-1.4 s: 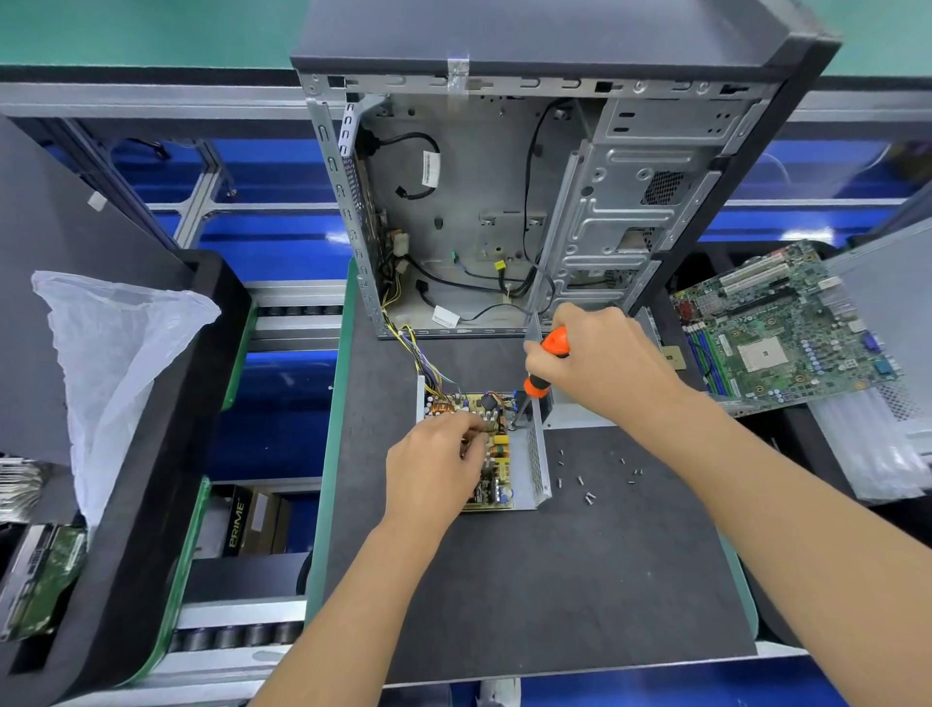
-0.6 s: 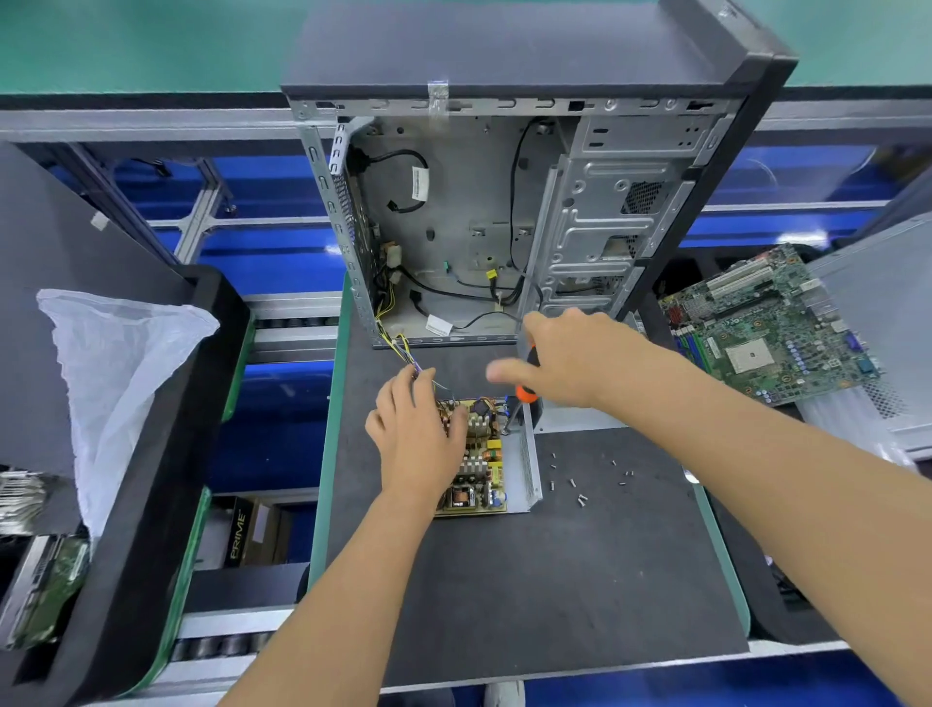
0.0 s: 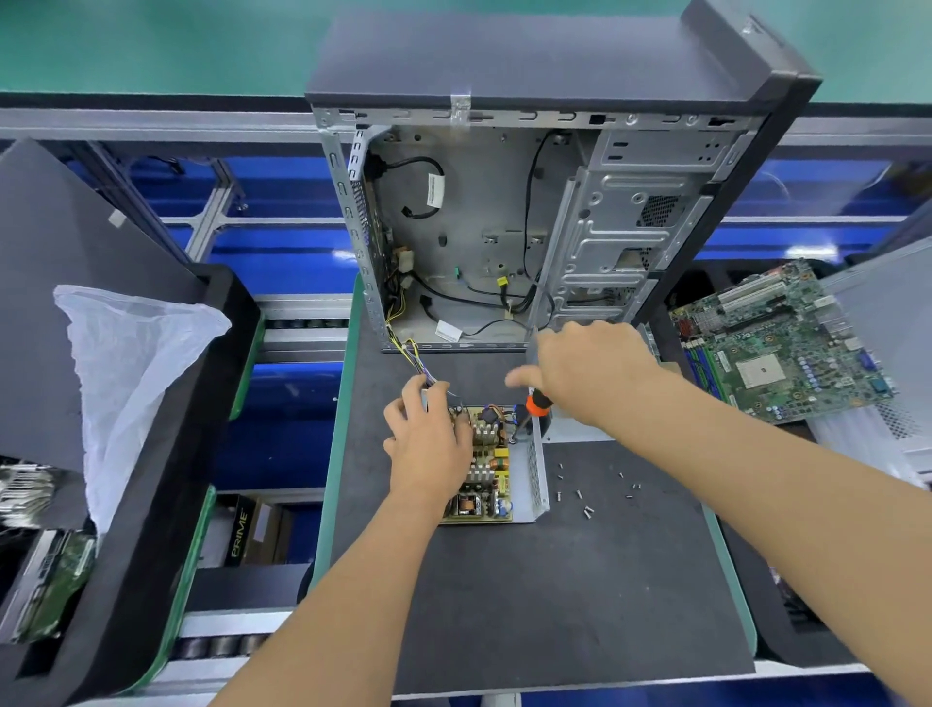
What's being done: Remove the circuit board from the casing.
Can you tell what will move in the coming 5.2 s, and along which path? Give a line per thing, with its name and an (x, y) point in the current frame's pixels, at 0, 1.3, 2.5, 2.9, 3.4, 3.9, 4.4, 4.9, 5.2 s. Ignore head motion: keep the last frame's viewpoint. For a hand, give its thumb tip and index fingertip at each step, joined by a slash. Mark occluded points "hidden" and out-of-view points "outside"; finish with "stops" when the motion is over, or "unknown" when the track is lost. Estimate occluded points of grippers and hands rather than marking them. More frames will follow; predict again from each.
right hand: (517, 371)/(548, 345) (535, 380)/(534, 351) (531, 394)/(534, 357) (531, 370)/(525, 345) (531, 370)/(539, 351) (527, 366)/(545, 347) (523, 361)/(544, 340) (527, 360)/(536, 343) (517, 362)/(551, 348)

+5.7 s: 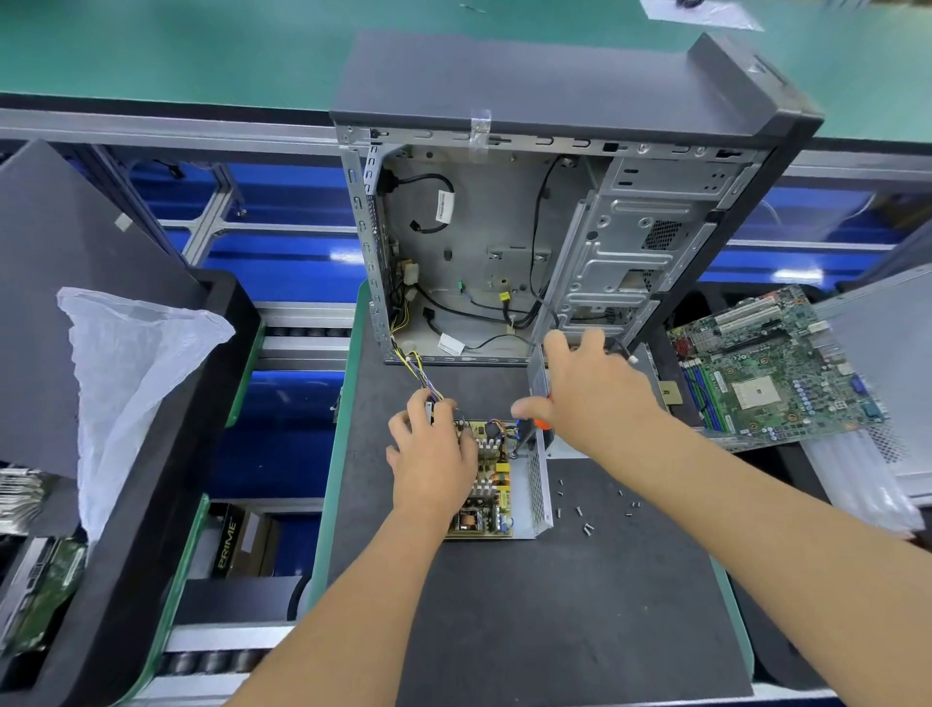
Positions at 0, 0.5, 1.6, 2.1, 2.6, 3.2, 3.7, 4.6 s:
orange and black screwdriver: (542, 423) (541, 419) (543, 419) (543, 419) (556, 417) (599, 426) (642, 454) (688, 537)
left hand: (465, 429)/(450, 407) (464, 429)/(450, 406) (464, 429)/(450, 406) (463, 429)/(449, 406) (470, 423)/(456, 408) (497, 464)/(493, 462) (513, 464)/(501, 499) (635, 545)/(611, 542)
right hand: (515, 395)/(564, 365) (515, 393)/(563, 366) (536, 399)/(546, 368) (531, 388)/(560, 370) (563, 372)/(583, 366) (637, 385)/(650, 396) (689, 421)/(694, 435) (736, 548)/(725, 562)

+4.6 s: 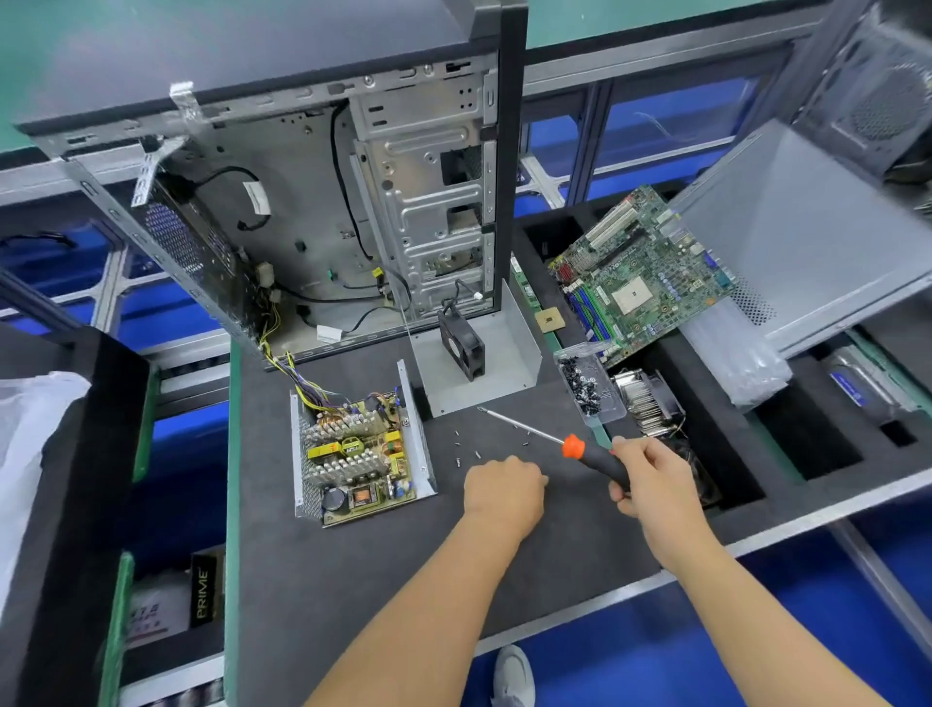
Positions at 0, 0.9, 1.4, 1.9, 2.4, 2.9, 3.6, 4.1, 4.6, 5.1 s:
orange and black screwdriver: (574, 448) (452, 434) (399, 465) (394, 471) (395, 466) (367, 477) (386, 464) (390, 461) (379, 458) (382, 462)
left hand: (537, 470)/(521, 474) (353, 552)/(336, 552) (347, 552)/(323, 543) (346, 550)/(324, 539) (346, 551)/(324, 542) (343, 552)/(324, 541) (283, 440)/(307, 437) (293, 440)/(303, 427) stops
right hand: (615, 444)/(609, 459) (474, 408)/(481, 397) (398, 449)/(407, 432) (386, 451)/(397, 434) (388, 446)/(401, 428) (311, 457)/(374, 419) (330, 451)/(380, 401) (338, 447)/(403, 411) (321, 431)/(392, 386) (331, 436)/(387, 393)

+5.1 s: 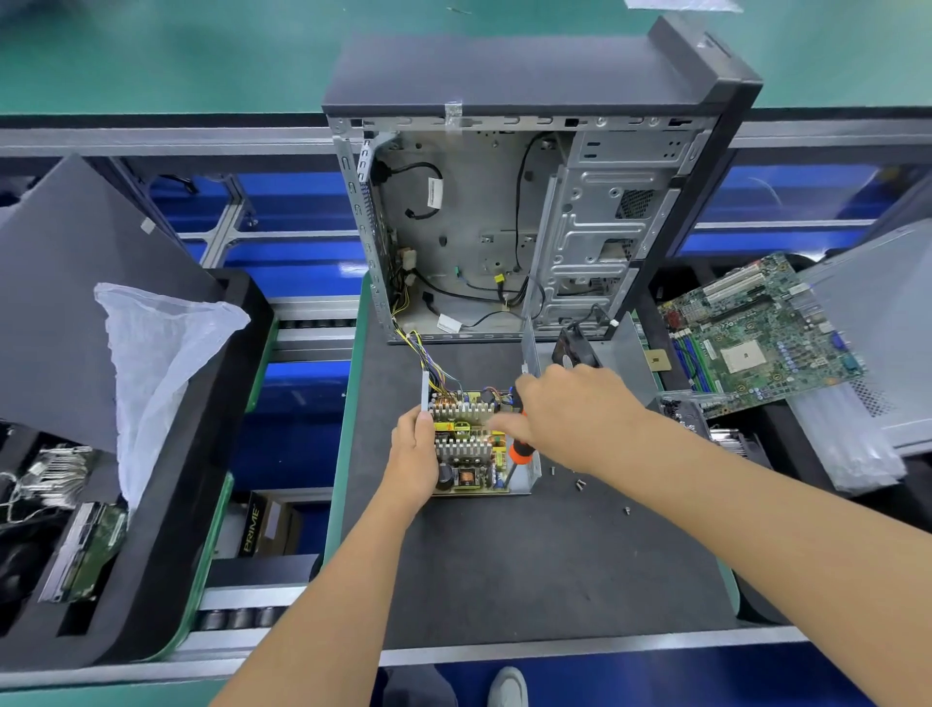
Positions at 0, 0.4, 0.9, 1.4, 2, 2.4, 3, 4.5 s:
left hand: (420, 411)/(423, 403) (389, 437)/(417, 427) (454, 522)/(413, 478) (442, 513)/(412, 476) stops
right hand: (487, 416)/(532, 391) (530, 419)/(547, 400) (513, 436)/(522, 404) (500, 420)/(539, 402) (527, 436)/(519, 411) (506, 430)/(509, 401) (514, 439)/(501, 410) (503, 457)/(495, 408)

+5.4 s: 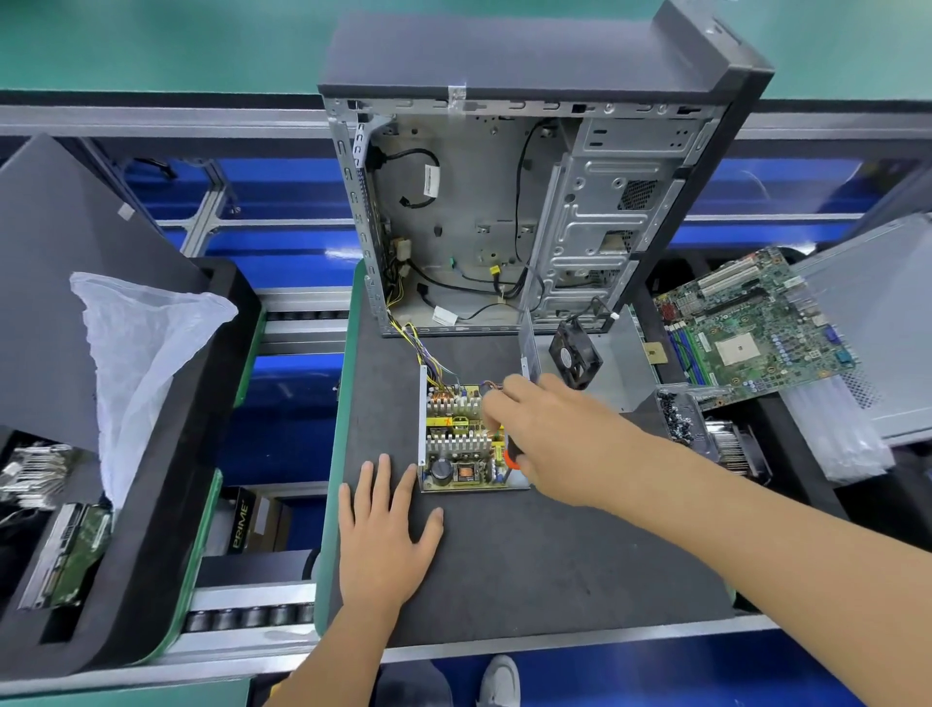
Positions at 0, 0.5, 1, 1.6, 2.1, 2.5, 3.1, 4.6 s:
orange and black screwdriver: (513, 455) (529, 452) (528, 448) (556, 454) (558, 489) (606, 452) (664, 480) (494, 474)
small silver screw: hidden hidden hidden (505, 489) (487, 526) hidden hidden hidden
left hand: (435, 508)/(409, 474) (434, 509)/(409, 475) (435, 507)/(409, 473) (435, 513)/(406, 496) (480, 537)/(483, 524) (492, 537)/(490, 536) (606, 505)/(605, 498) (427, 492)/(417, 490)
right hand: (526, 448)/(494, 417) (541, 444)/(518, 409) (506, 455)/(514, 418) (560, 420)/(582, 423) (570, 448)/(588, 455) (640, 419)/(650, 437) (705, 486)/(697, 498) (505, 464)/(524, 462)

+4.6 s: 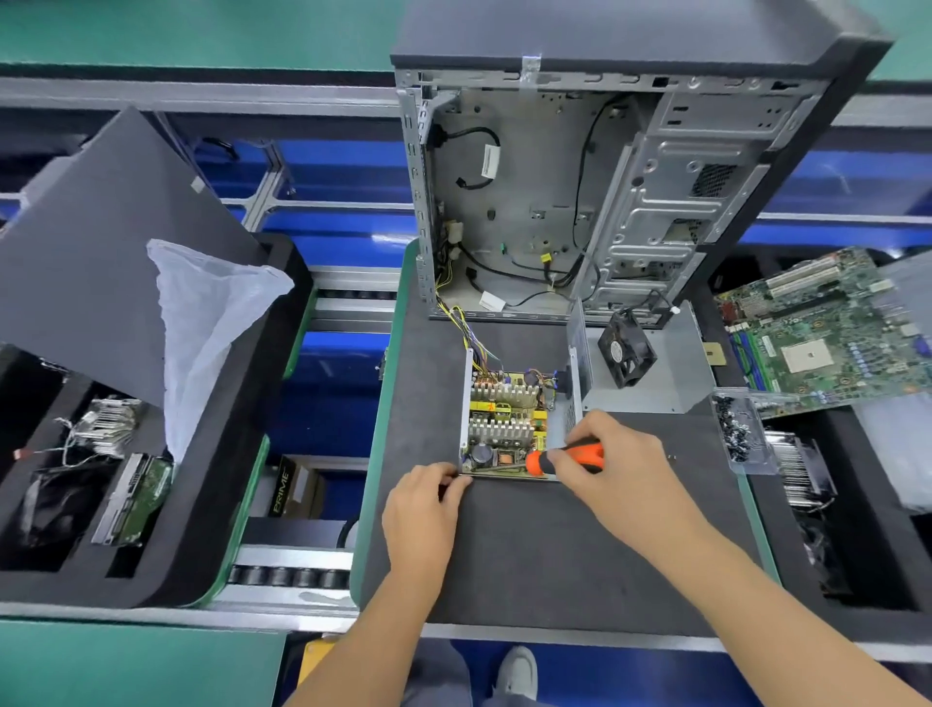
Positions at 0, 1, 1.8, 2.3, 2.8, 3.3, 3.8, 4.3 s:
orange and black screwdriver: (537, 462) (517, 460) (467, 449) (474, 437) (472, 437) (466, 433) (473, 433) (464, 436)
left hand: (465, 475)/(455, 472) (467, 473)/(457, 472) (467, 472)/(456, 479) (461, 488)/(436, 460) (467, 480)/(440, 452) stops
right hand: (550, 454)/(570, 453) (523, 443)/(543, 437) (443, 390)/(465, 381) (433, 392)/(491, 381) (463, 438)/(465, 401) (452, 426)/(450, 392) (471, 424)/(464, 390) (455, 419)/(449, 384)

